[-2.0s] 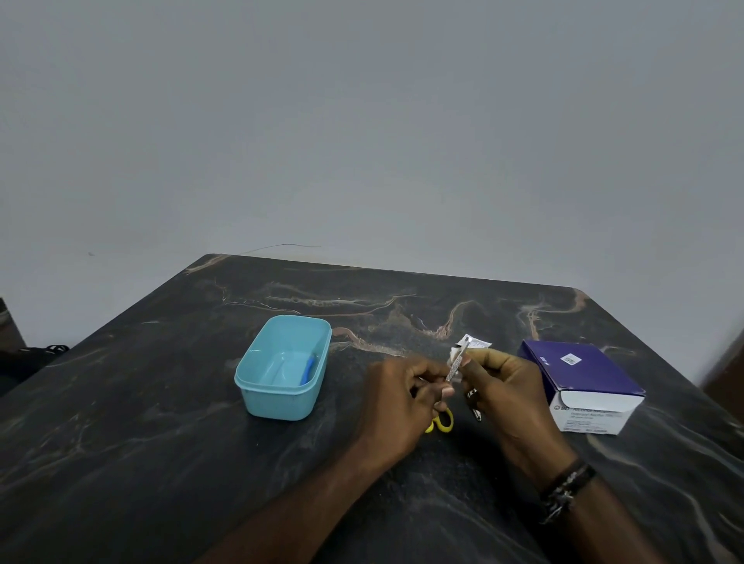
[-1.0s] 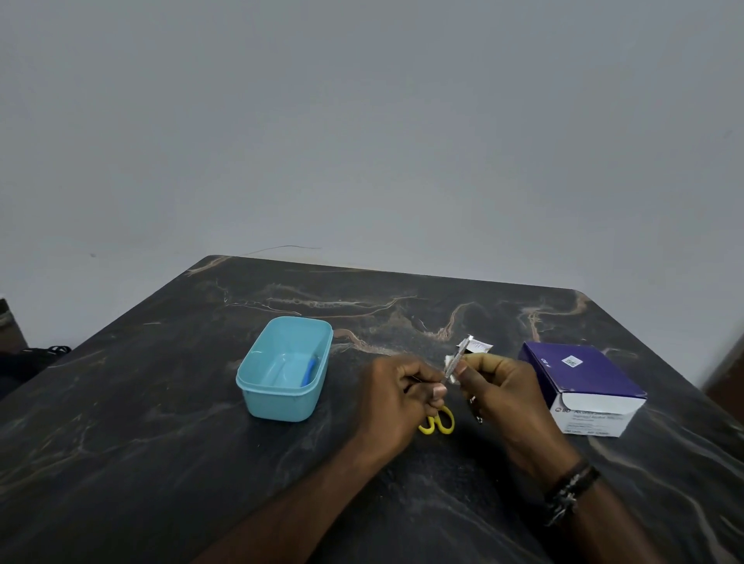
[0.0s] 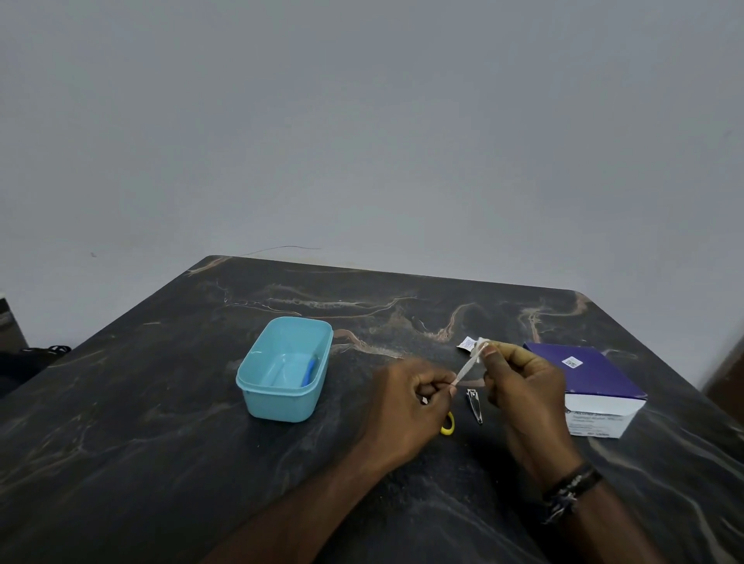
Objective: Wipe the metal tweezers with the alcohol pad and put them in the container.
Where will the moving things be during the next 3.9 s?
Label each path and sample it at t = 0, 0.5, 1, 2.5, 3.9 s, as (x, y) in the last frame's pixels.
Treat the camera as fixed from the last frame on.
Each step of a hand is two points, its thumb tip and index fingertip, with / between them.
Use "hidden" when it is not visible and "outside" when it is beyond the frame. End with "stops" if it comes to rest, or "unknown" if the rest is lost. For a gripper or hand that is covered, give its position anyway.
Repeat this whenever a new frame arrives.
left hand: (450, 384)/(457, 376) (436, 375)/(448, 374) (438, 375)/(450, 372) (439, 380)/(451, 379) (442, 382)/(452, 379)
right hand: (484, 344)/(475, 344) (484, 339)/(474, 339) (486, 341)/(475, 338) (471, 347)/(462, 353) (480, 345)/(471, 345)

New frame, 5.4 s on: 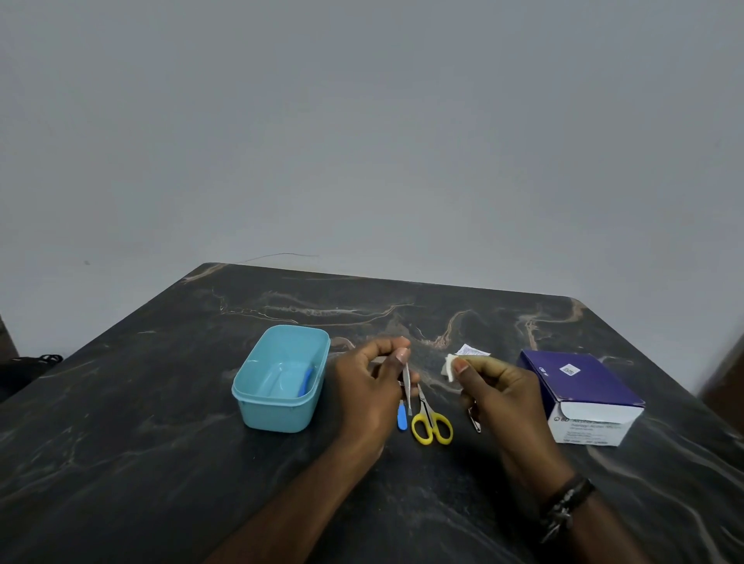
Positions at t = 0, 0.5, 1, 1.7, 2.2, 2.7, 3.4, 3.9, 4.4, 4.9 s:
metal tweezers: (407, 384) (437, 387) (441, 397) (453, 389) (451, 386) (448, 387) (445, 388) (440, 363) (414, 357) (420, 365)
white alcohol pad: (450, 367) (452, 369) (444, 374) (459, 362) (453, 363) (452, 365) (445, 370) (469, 359) (440, 382) (429, 386)
left hand: (402, 349)/(406, 341) (440, 386)/(449, 348) (439, 393)/(436, 321) (461, 398)/(455, 404) (454, 392)/(452, 406) (452, 391)/(450, 405) (449, 393)/(445, 405) (434, 364)/(431, 370) (411, 347)/(397, 320) (424, 359)/(413, 333)
right hand: (457, 363)/(447, 367) (457, 365)/(443, 364) (447, 369)/(436, 377) (457, 359)/(446, 367) (455, 360)/(445, 368) (454, 362)/(443, 369) (448, 367)/(438, 377) (470, 354)/(458, 361) (441, 375)/(434, 387) (429, 382)/(422, 395)

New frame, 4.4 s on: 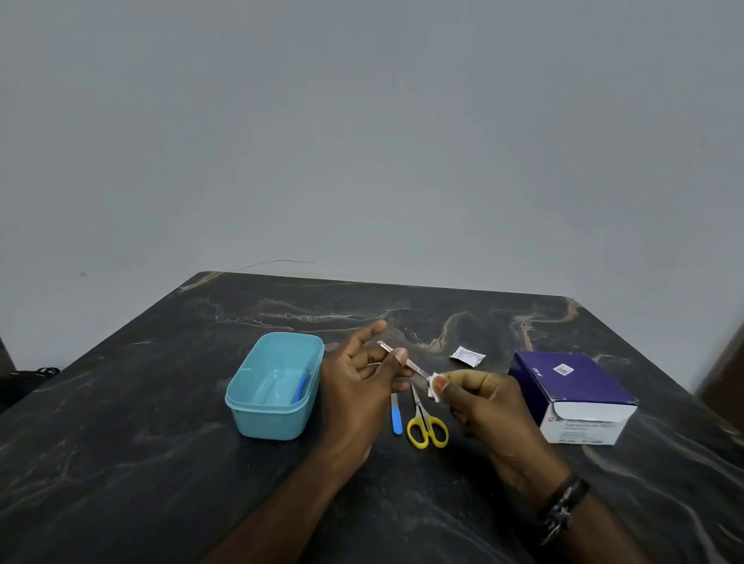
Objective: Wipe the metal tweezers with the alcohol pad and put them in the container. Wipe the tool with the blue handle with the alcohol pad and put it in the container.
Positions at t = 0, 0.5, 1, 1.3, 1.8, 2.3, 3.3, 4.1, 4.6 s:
metal tweezers: (407, 362) (413, 369) (416, 374) (415, 374) (412, 377) (402, 386) (293, 387) (283, 389) (283, 389)
white alcohol pad: (434, 386) (423, 390) (421, 393) (418, 398) (411, 407) (405, 421) (432, 383) (459, 363) (450, 367)
left hand: (404, 351)/(390, 325) (417, 363)/(406, 338) (420, 368)/(415, 342) (418, 368)/(414, 343) (415, 366)/(409, 342) (407, 361)/(405, 354) (293, 368)/(275, 328) (398, 403)/(386, 385) (402, 404)/(383, 399)
right hand: (435, 379)/(428, 391) (423, 386)/(416, 399) (418, 389)/(413, 404) (415, 390)/(411, 406) (410, 399)/(407, 414) (401, 411)/(403, 432) (433, 374)/(428, 388) (460, 359)/(456, 355) (451, 367)/(450, 365)

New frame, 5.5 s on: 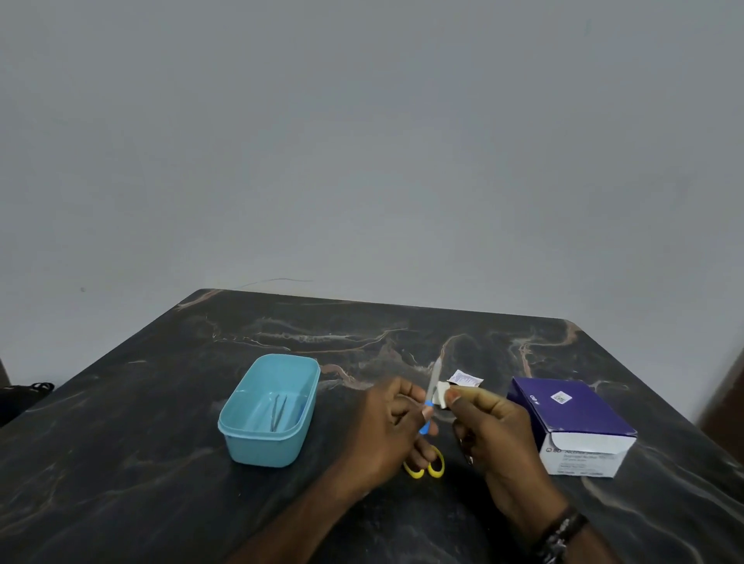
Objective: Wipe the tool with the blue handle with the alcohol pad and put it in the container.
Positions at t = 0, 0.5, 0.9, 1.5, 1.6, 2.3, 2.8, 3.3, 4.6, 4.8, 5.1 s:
white alcohol pad: (443, 394) (445, 397) (440, 398) (439, 400) (443, 398) (440, 400) (451, 394) (461, 391) (416, 422) (416, 421) (440, 401)
blue-handled metal nail file: (430, 397) (428, 399) (428, 404) (436, 411) (438, 413) (434, 411) (439, 418) (424, 396) (394, 388) (384, 382) (406, 409)
left hand: (430, 404)/(423, 398) (427, 412)/(422, 402) (427, 417)/(422, 407) (431, 428)/(427, 418) (435, 428)/(431, 418) (433, 429)/(428, 417) (432, 431)/(433, 421) (412, 394)/(414, 387) (394, 378)/(391, 373) (381, 368)/(383, 363) (410, 400)/(402, 372)
right hand: (447, 398)/(440, 400) (447, 398)/(441, 398) (443, 401)/(433, 400) (436, 403)/(428, 408) (442, 394)/(434, 400) (441, 400)/(430, 403) (454, 388)/(442, 392) (462, 384)/(451, 388) (410, 417)/(408, 440) (412, 414)/(407, 433) (444, 396)/(432, 398)

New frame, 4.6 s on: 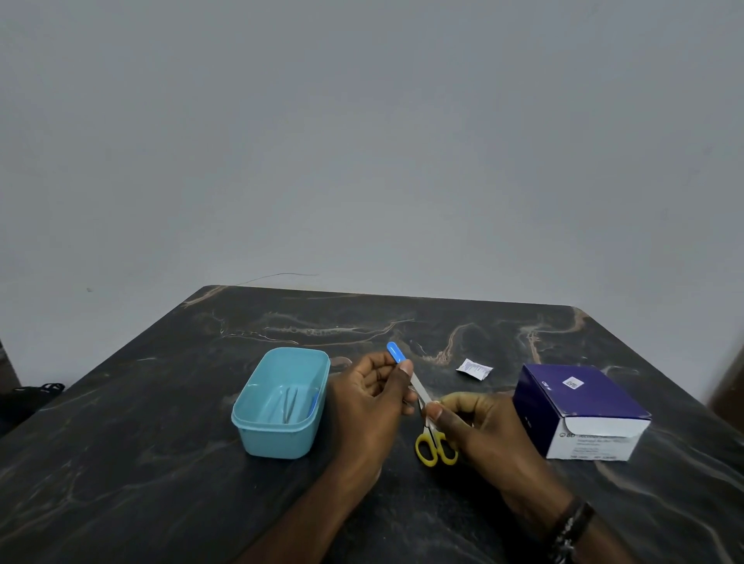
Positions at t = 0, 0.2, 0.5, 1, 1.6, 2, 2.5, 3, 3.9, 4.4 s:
white alcohol pad: (431, 407) (432, 406) (455, 386) (451, 388) (445, 392) (445, 395) (449, 389) (442, 390) (457, 382) (452, 387)
blue-handled metal nail file: (410, 373) (400, 367) (423, 394) (441, 401) (445, 408) (441, 406) (446, 404) (442, 402) (452, 422) (446, 418)
left hand: (409, 364)/(406, 359) (395, 354)/(397, 349) (425, 386)/(416, 358) (444, 407)/(437, 360) (444, 411)/(446, 364) (442, 410)/(441, 362) (449, 410)/(454, 362) (444, 410)/(443, 356) (455, 429)/(435, 362) (450, 425)/(426, 362)
right hand: (425, 403)/(424, 426) (428, 399)/(423, 418) (459, 381)/(446, 384) (457, 384)/(441, 385) (446, 385)/(439, 396) (444, 390)/(433, 401) (444, 388)/(434, 398) (438, 389)/(429, 400) (456, 380)/(446, 394) (449, 387)/(440, 397)

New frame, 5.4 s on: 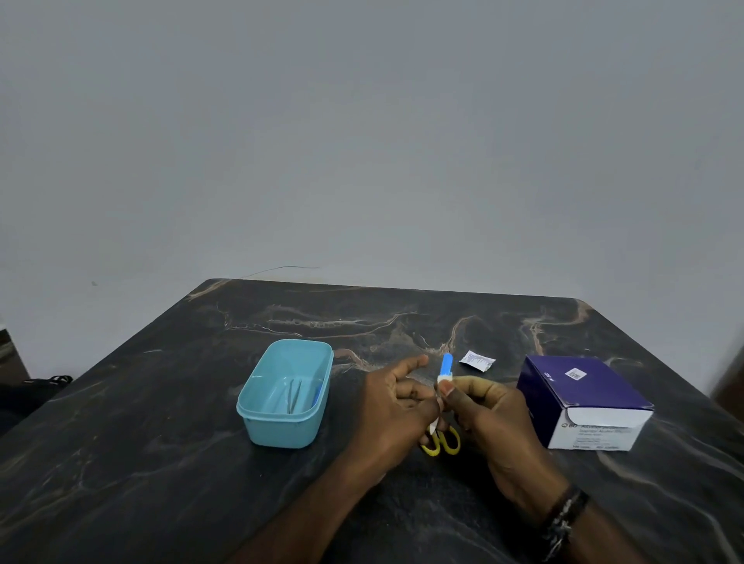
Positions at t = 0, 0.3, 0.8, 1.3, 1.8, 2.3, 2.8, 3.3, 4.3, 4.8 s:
white alcohol pad: (444, 381) (469, 369) (447, 387) (430, 396) (427, 404) (421, 414) (427, 401) (420, 422) (444, 383) (465, 365)
blue-handled metal nail file: (441, 394) (455, 410) (419, 376) (429, 396) (423, 393) (415, 386) (423, 390) (397, 366) (279, 391) hidden
left hand: (443, 396)/(429, 357) (459, 418)/(449, 380) (416, 357)/(394, 334) (432, 367)/(419, 360) (424, 360)/(414, 356) (412, 354)/(405, 351) (419, 360)/(414, 358) (387, 336)/(383, 338) (276, 363)/(262, 345) (343, 329)/(344, 327)
right hand: (441, 382)/(432, 391) (467, 369)/(456, 379) (442, 386)/(436, 401) (425, 396)/(420, 411) (421, 404)/(418, 417) (416, 414)/(414, 426) (421, 402)/(414, 415) (412, 424)/(420, 448) (446, 385)/(439, 402) (470, 362)/(456, 369)

